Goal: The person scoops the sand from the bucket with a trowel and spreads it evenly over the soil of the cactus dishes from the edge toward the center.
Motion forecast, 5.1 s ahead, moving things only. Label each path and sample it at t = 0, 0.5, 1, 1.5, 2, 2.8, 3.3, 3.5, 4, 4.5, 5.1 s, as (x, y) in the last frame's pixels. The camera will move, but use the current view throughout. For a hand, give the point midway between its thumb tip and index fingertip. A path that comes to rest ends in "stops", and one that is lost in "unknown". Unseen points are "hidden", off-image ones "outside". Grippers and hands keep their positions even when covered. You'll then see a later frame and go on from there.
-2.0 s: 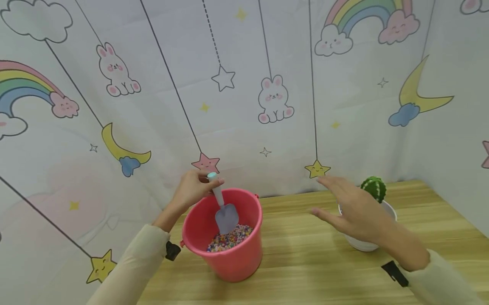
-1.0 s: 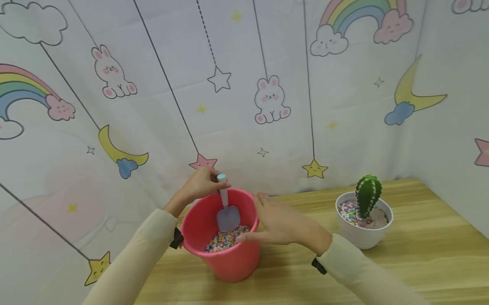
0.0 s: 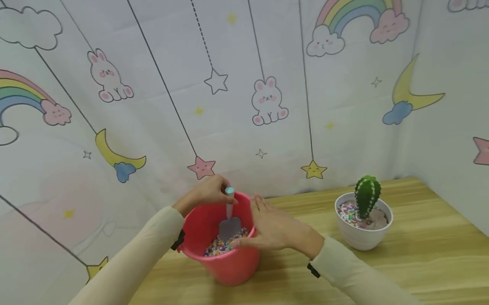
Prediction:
light blue plastic trowel: (229, 219) (230, 220) (231, 222) (233, 223) (236, 223) (239, 224) (237, 225) (234, 224) (226, 224) (223, 224) (213, 220)
left hand: (230, 201) (233, 204) (232, 204) (233, 204) (237, 205) (241, 204) (238, 202) (233, 199) (220, 198) (212, 198) (193, 192)

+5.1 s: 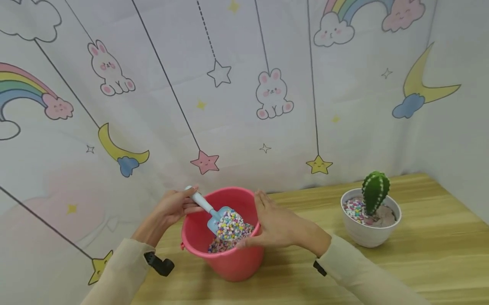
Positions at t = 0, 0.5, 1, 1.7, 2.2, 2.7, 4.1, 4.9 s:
light blue plastic trowel: (216, 215) (207, 211) (202, 210) (200, 209) (203, 208) (205, 209) (209, 210) (218, 205)
left hand: (196, 188) (180, 187) (172, 189) (169, 191) (172, 190) (172, 190) (176, 190) (184, 185)

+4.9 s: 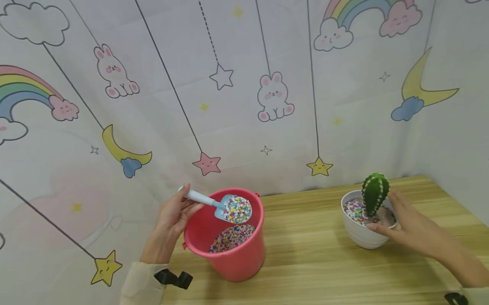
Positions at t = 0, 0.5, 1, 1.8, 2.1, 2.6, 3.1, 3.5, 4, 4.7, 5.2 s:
light blue plastic trowel: (220, 205) (229, 203) (239, 201) (260, 199) (267, 199) (282, 198) (299, 197) (312, 197) (324, 196) stops
left hand: (187, 186) (196, 183) (206, 182) (225, 177) (231, 176) (243, 175) (260, 174) (273, 175) (285, 174) (291, 180) (291, 180)

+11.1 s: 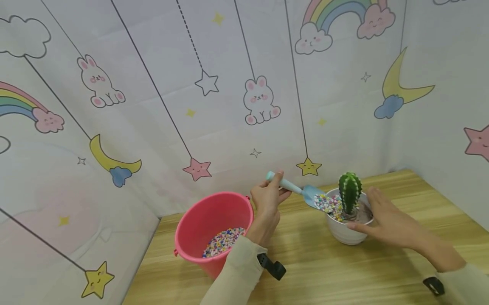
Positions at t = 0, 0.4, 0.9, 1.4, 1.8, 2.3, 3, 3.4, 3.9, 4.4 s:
light blue plastic trowel: (304, 192) (304, 192) (304, 193) (305, 193) (304, 193) (303, 193) (301, 192) (301, 190) (299, 189) (283, 190)
left hand: (276, 173) (277, 173) (278, 173) (280, 173) (278, 173) (278, 173) (277, 171) (280, 169) (275, 168) (258, 167)
right hand: (352, 205) (351, 205) (349, 204) (350, 205) (350, 206) (349, 206) (350, 205) (349, 206) (350, 203) (350, 184)

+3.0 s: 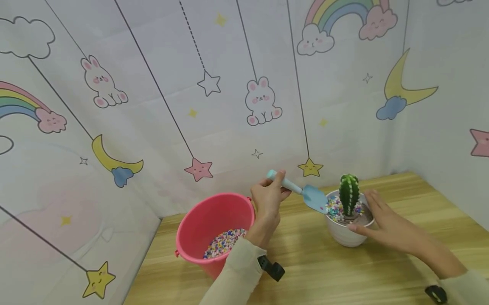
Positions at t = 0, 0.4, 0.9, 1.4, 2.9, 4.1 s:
light blue plastic trowel: (303, 192) (303, 191) (301, 190) (285, 191) (216, 196) (214, 214)
left hand: (279, 172) (281, 170) (277, 169) (260, 167) (200, 169) (216, 195)
right hand: (353, 206) (351, 207) (352, 204) (352, 185) (246, 208) (230, 216)

